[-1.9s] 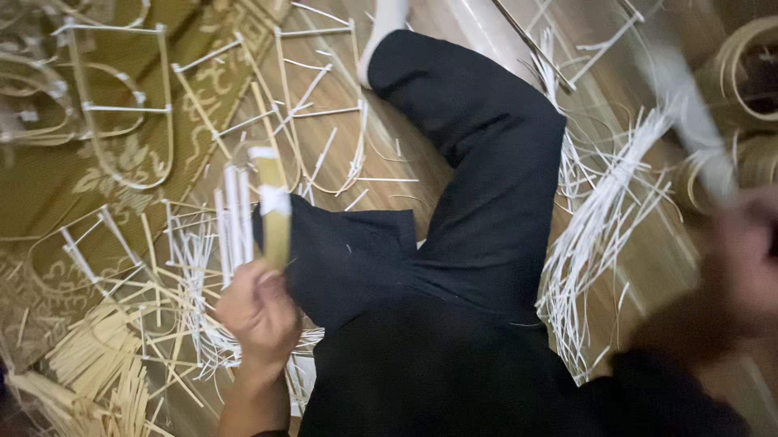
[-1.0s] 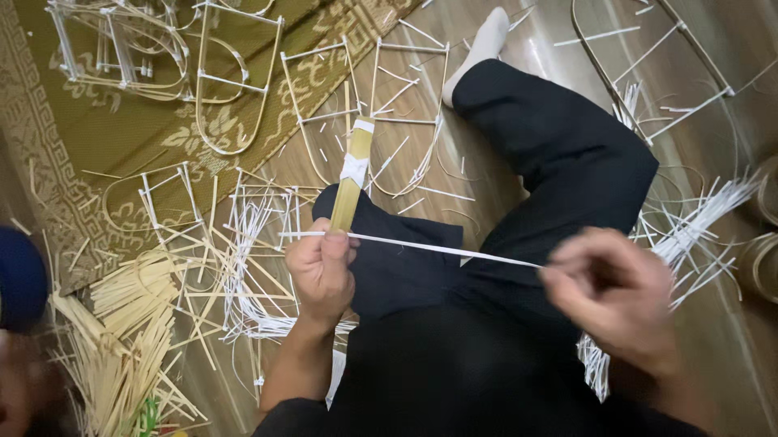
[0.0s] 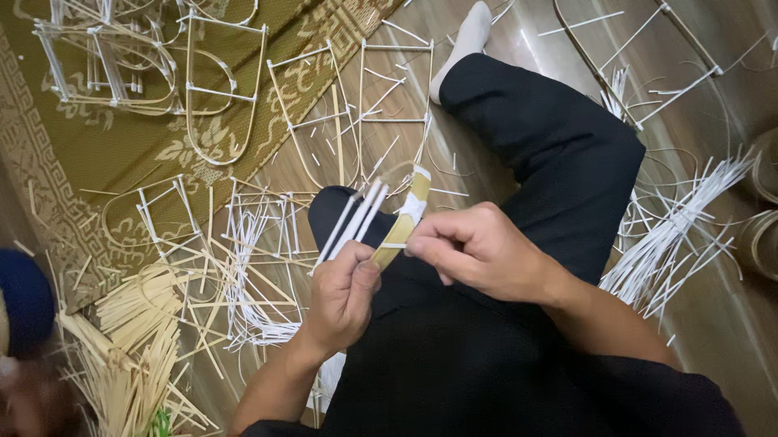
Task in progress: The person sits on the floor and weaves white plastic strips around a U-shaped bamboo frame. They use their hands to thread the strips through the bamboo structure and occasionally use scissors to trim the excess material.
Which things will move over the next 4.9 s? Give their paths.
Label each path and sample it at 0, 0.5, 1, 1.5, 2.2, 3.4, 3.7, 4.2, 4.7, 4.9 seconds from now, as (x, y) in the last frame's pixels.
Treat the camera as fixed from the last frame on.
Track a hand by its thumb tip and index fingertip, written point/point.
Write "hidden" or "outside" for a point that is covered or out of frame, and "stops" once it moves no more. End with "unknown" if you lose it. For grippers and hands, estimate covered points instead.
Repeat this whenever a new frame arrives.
U-shaped double bamboo frame with white crossbars: (383, 221) (381, 217) (390, 217) (394, 221) (379, 210) (461, 240) (442, 225) (393, 205) (405, 171) (405, 172)
white plastic strip: (396, 246) (396, 252) (393, 258) (383, 256) (374, 247) (401, 228) (390, 214) (382, 308) (377, 290) (387, 259)
left hand: (373, 259)/(378, 268) (371, 255)/(374, 267) (370, 257)/(372, 271) (359, 251)/(365, 269) (342, 246)/(351, 263) (421, 255)/(428, 274) (401, 237)/(418, 249) (436, 253)/(446, 248) (379, 187)/(385, 204) (382, 198)/(388, 214)
right hand: (415, 249)/(410, 256) (405, 255)/(418, 262) (403, 260)/(411, 261) (392, 256)/(400, 255) (397, 254)/(394, 245) (393, 218)/(387, 208) (380, 205)/(379, 194) (408, 260)/(393, 240) (395, 274)/(377, 259) (406, 257)/(394, 240)

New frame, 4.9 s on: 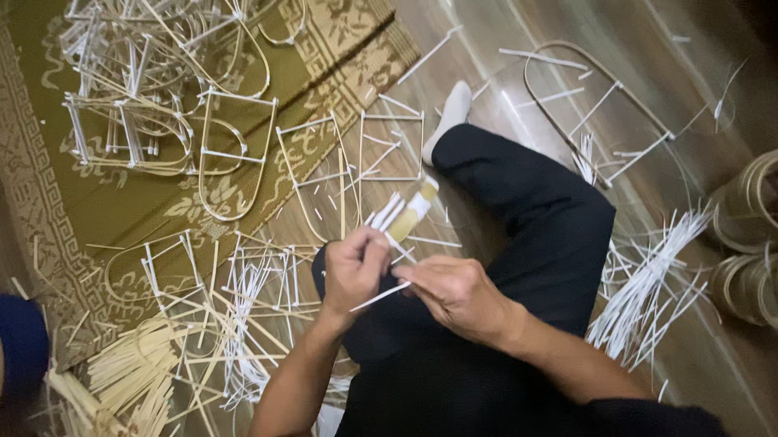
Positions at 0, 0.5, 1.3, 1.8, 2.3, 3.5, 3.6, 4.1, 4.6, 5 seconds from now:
U-shaped double bamboo frame with white crossbars: (401, 216) (392, 218) (435, 253) (402, 226) (333, 215) (380, 212) (380, 211) (409, 232) (448, 250) (363, 229)
white plastic strip: (389, 289) (397, 285) (421, 274) (366, 235) (374, 249) (403, 255) (414, 261) (411, 267) (403, 246) (399, 259)
left hand: (382, 238)/(387, 252) (372, 242)/(377, 252) (407, 287)/(415, 301) (386, 259)/(398, 260) (398, 262)/(403, 260) (369, 241)/(371, 255) (368, 240)/(368, 255) (404, 270)/(405, 276) (417, 275)/(428, 286) (415, 268)/(421, 262)
right hand: (406, 287)/(395, 270) (412, 294)/(408, 285) (418, 266)/(418, 254) (400, 240)/(397, 227) (406, 264)/(392, 256) (441, 284)/(434, 267) (462, 249)/(452, 240) (432, 268)/(426, 278) (397, 237)/(393, 231) (416, 281)/(407, 253)

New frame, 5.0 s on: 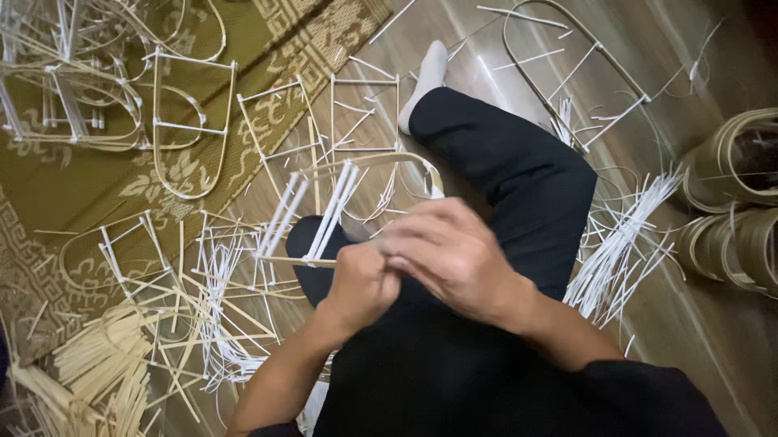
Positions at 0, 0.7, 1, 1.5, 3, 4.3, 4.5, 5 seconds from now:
U-shaped double bamboo frame with white crossbars: (343, 209) (383, 204) (377, 189) (386, 207) (341, 199) (389, 204) (389, 217) (339, 210)
white plastic strip: (383, 243) (405, 242) (388, 233) (402, 247) (409, 244) (380, 235) (385, 242) (381, 248)
left hand: (400, 249)/(406, 243) (390, 236)/(393, 249) (363, 219)/(369, 231) (394, 247)/(387, 250) (406, 245)/(399, 244) (384, 244)/(373, 251) (392, 252)/(379, 254) (380, 266)/(366, 255)
right hand: (402, 266)/(392, 237) (408, 257)/(402, 250) (415, 260)/(408, 251) (422, 254)/(418, 258) (431, 253)/(446, 253) (403, 254)/(413, 234) (409, 257)/(418, 240) (398, 241)/(386, 206)

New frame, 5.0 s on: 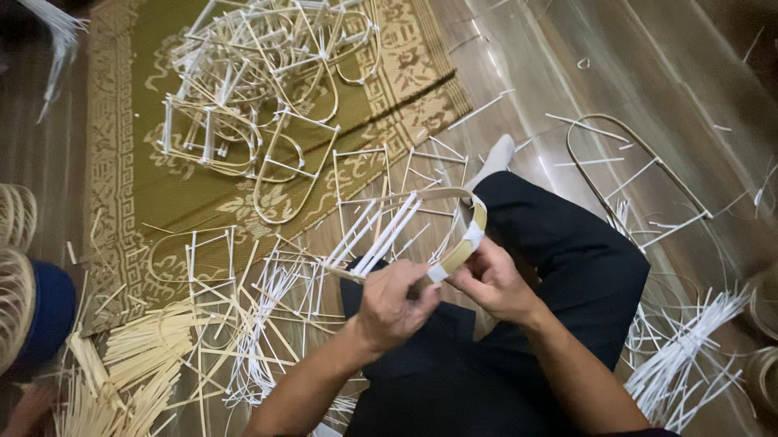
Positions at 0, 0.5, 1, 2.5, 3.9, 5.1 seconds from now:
U-shaped double bamboo frame with white crossbars: (407, 234) (293, 265) (357, 326) (375, 389) (370, 380) (364, 376)
white plastic strip: (436, 273) (154, 180) (411, 264) (439, 313) (428, 304) (426, 302)
left hand: (435, 282)/(426, 269) (164, 187)/(180, 187) (403, 261)/(412, 267) (432, 305)/(436, 293) (428, 313)/(425, 310) (426, 308)/(425, 302)
right hand: (450, 274)/(444, 243) (492, 271)/(498, 261) (433, 269)/(429, 259) (440, 302)/(430, 294) (435, 301)/(427, 296) (431, 303)/(427, 300)

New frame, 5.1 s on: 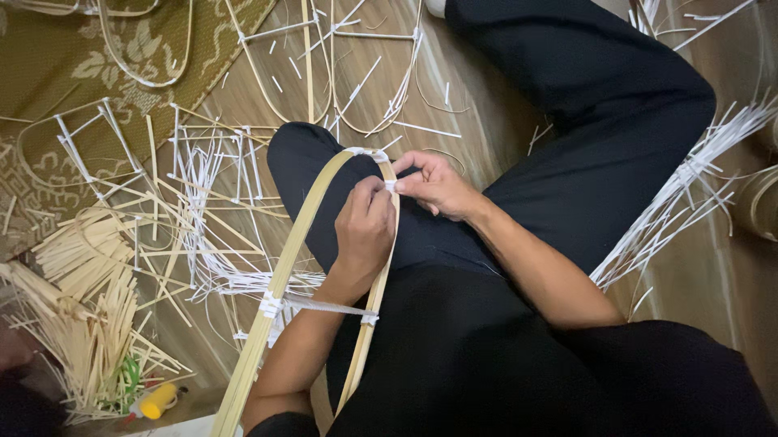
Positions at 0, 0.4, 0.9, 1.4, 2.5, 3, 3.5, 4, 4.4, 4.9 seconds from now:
U-shaped double bamboo frame with white crossbars: (322, 291) (320, 296) (317, 300) (318, 300) (328, 299) (329, 298) (326, 301) (341, 310) (353, 305) (358, 301)
white plastic strip: (390, 186) (389, 187) (384, 196) (384, 195) hidden hidden hidden (374, 198) (386, 199) (391, 190)
left hand: (390, 196)/(388, 191) (389, 200)/(388, 190) (383, 211)/(384, 202) (380, 210)/(379, 204) (389, 175)/(382, 176) (389, 177)/(383, 177) (376, 183)/(374, 181) (358, 190)/(357, 188) (370, 192)/(370, 188) (377, 188)/(378, 185)
right hand: (397, 185)/(392, 178) (397, 186)/(390, 178) (392, 190)/(386, 184) (393, 190)/(387, 185) (395, 187)/(391, 182) (397, 184)/(393, 180) (393, 188)/(390, 182) (382, 196)/(383, 189) (374, 213)/(366, 176) (383, 212)/(368, 169)

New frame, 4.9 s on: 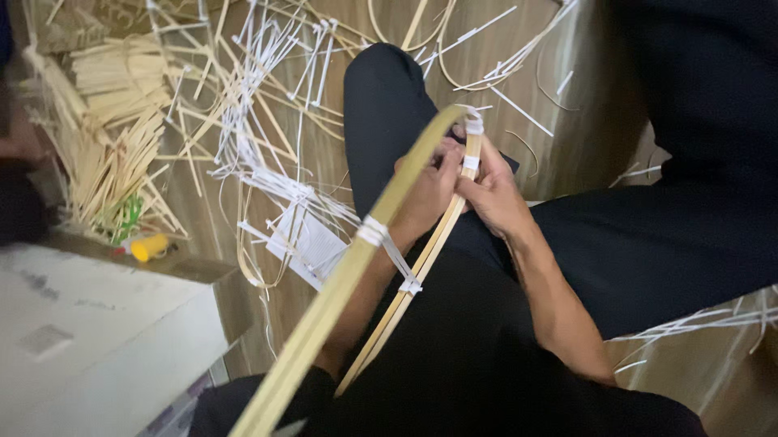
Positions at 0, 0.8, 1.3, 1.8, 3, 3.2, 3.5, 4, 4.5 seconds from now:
U-shaped double bamboo frame with white crossbars: (387, 257) (365, 216) (393, 200) (349, 112) hidden hidden hidden hidden hidden
white plastic strip: (470, 163) (502, 140) (539, 124) (434, 16) hidden hidden hidden hidden hidden
single U-shaped bamboo frame: (501, 24) (501, 24) (501, 24) (501, 24) (501, 24) (501, 24) (501, 24) (501, 24) outside
left hand: (457, 155)/(458, 151) (438, 186)/(447, 214) (403, 239)/(416, 255) (389, 167)/(403, 172) outside outside (440, 52)/(430, 57) (437, 50)/(432, 52) (437, 26)/(438, 34)
right hand: (453, 182)/(457, 130) (479, 155)/(507, 99) (512, 138)/(556, 74) (510, 123)/(543, 84) (464, 146)/(469, 119) (465, 142)/(470, 115) (463, 140)/(467, 115) (468, 135)/(472, 110) (477, 127)/(480, 106)

